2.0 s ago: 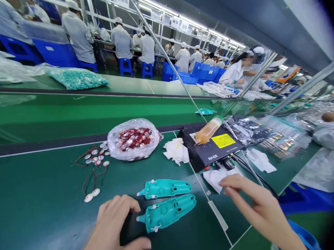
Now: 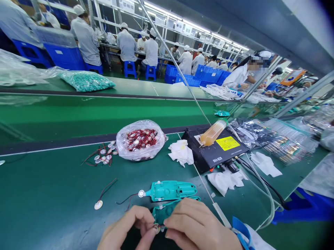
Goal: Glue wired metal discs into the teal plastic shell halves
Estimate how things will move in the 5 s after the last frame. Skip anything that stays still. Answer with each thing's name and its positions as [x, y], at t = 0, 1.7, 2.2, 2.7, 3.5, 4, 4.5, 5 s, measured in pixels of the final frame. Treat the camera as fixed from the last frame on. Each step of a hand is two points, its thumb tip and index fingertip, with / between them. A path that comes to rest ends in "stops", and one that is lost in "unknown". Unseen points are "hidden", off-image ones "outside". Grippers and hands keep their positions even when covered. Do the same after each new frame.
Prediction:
teal plastic shell half: [168, 210] [168, 210] [168, 210] [172, 213] [176, 217] stops
wired metal disc: [157, 228] hidden [161, 237] [171, 218] [174, 217] stops
right hand: [168, 232]/[163, 228] [218, 139]/[213, 128] [177, 236]/[173, 234] [188, 217]/[183, 221] [191, 210]/[187, 218] [188, 213]/[183, 213] [187, 218]/[175, 221] [188, 217]/[175, 220]

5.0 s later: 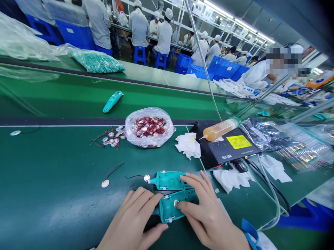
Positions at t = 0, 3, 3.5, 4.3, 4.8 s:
teal plastic shell half: [176, 206] [190, 97] stops
wired metal disc: [147, 178] [146, 180] [158, 181] [176, 182] [173, 183]
left hand: [161, 221]/[167, 198] [143, 179]/[145, 176] [169, 213]/[176, 221] [159, 193]/[166, 180] [161, 192]/[168, 179]
right hand: [190, 207]/[177, 207] [209, 198]/[202, 199] [180, 228]/[179, 193] [189, 181]/[183, 184] [184, 182]/[180, 185]

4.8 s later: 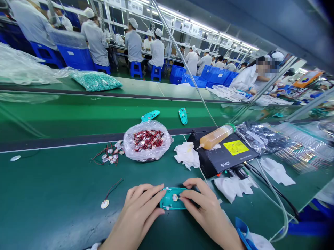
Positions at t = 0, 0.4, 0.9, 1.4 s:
right hand: [186, 195]/[182, 199] [186, 195]/[181, 200] [187, 201]/[179, 200] [185, 204]/[176, 204]

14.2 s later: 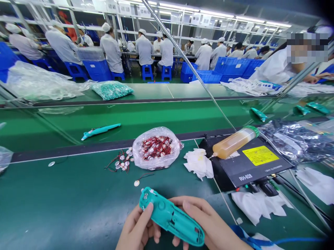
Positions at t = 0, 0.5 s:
teal plastic shell half: [171, 217] [169, 209]
right hand: [180, 198]/[165, 204] [184, 187]/[169, 205]

